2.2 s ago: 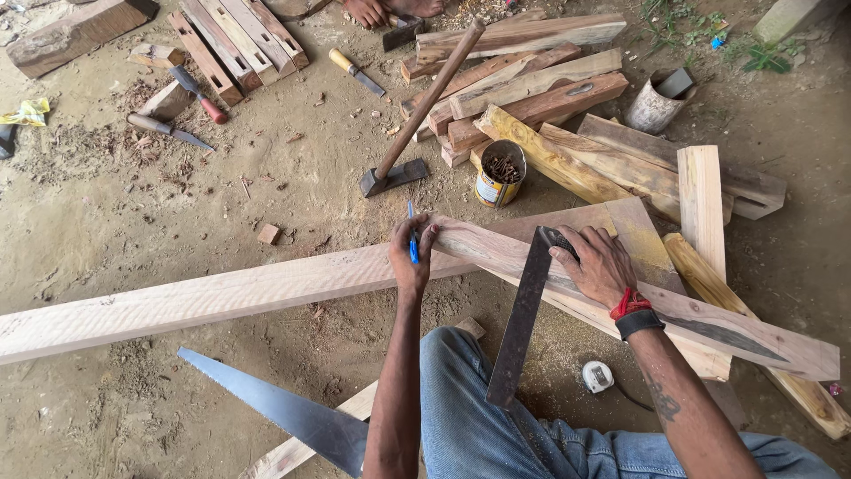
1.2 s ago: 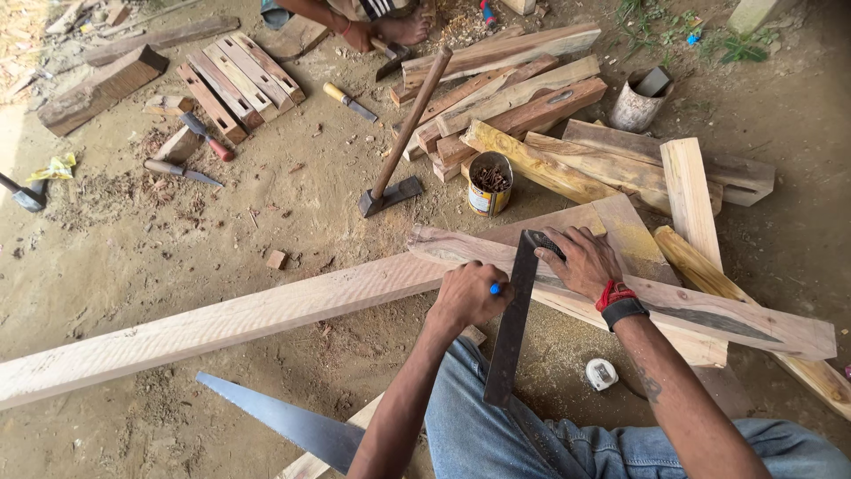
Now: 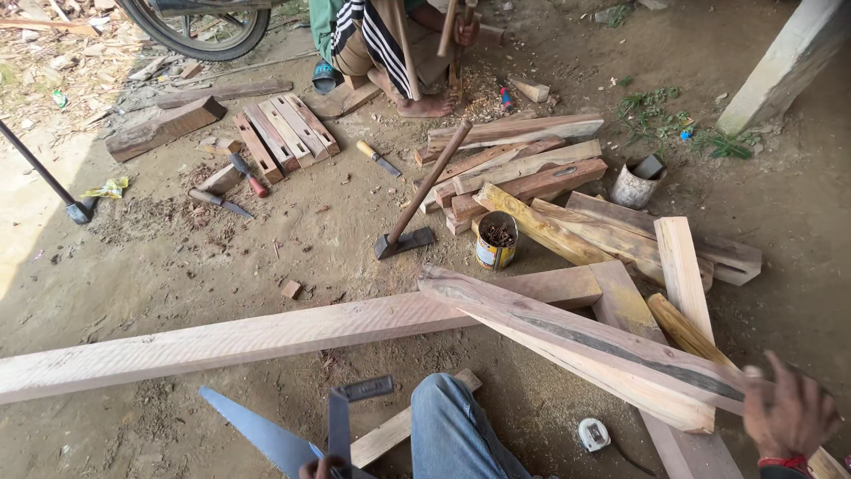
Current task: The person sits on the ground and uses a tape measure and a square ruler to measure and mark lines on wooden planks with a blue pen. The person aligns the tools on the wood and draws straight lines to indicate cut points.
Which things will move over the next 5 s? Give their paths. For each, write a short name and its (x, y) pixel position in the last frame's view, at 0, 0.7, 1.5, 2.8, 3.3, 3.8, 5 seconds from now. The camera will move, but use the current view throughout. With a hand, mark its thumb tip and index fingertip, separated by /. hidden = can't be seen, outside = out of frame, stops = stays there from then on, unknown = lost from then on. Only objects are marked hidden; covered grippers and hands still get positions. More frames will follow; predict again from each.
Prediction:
blue pen: (422, 404) (373, 463) (431, 371) (428, 382) (403, 283) (421, 232) (471, 291)
metal square ruler: (340, 419) (392, 412) stops
long pinkish plank with dark streak: (598, 339) (609, 342) (610, 338) (584, 335) (597, 331) (600, 300) (586, 312)
pale cream wooden plank: (585, 367) (585, 367) (585, 367) (585, 367) (585, 367) (585, 367) (587, 344)
left hand: (350, 443)/(337, 431) (378, 440)/(377, 437) (450, 372)/(435, 367) (441, 364)/(431, 376) (417, 264)/(405, 265) (438, 230)/(421, 217) (491, 280)/(466, 270)
right hand: (739, 366)/(770, 348) (805, 378)/(804, 384) (810, 384)/(808, 392) (813, 393)/(800, 401) (797, 382)/(796, 389) (774, 373)/(778, 364) (720, 410)/(724, 415)

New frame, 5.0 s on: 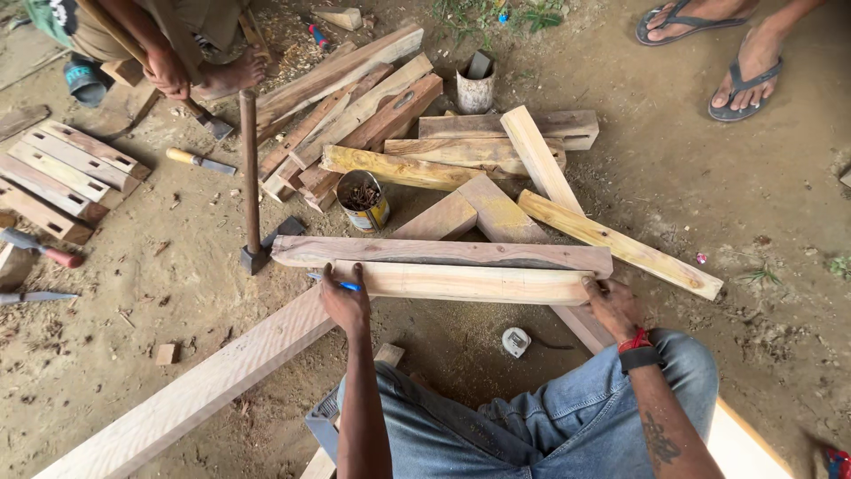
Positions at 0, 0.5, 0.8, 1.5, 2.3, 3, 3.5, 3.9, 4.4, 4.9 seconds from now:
blue pen: (342, 283) (313, 301) (322, 276) (331, 280) (328, 307) (317, 319) (335, 317) (345, 311) (367, 299) (356, 329)
pale cream wooden plank: (463, 283) (468, 275) (483, 259) (478, 258) (471, 293) (469, 279) stops
left hand: (356, 263)/(328, 264) (327, 272)/(317, 273) (337, 254)/(332, 254) (336, 260)/(332, 253) (335, 289)/(326, 282) (328, 303)/(322, 293) (341, 305)/(324, 292) (352, 297)/(358, 288) (387, 284)/(385, 282) (372, 304)/(371, 304)
right hand: (586, 282)/(591, 283) (595, 288)/(598, 274) (603, 278)/(607, 277) (595, 276)/(605, 269) (572, 284)/(586, 282) (585, 286)/(595, 281) (566, 298)/(584, 273) (557, 305)/(577, 269) (556, 306)/(576, 271) (556, 306)/(569, 274)

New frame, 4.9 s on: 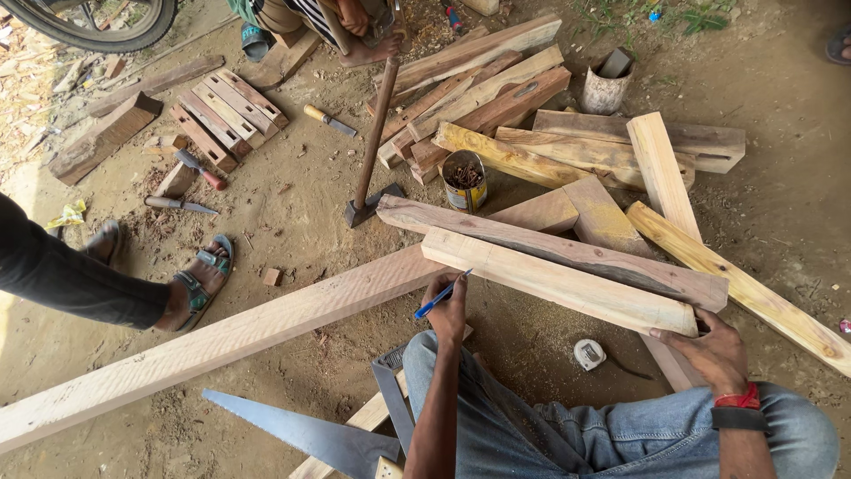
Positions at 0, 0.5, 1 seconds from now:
right hand: (655, 333)/(679, 304) (671, 323)/(682, 325) (668, 323)/(681, 323)

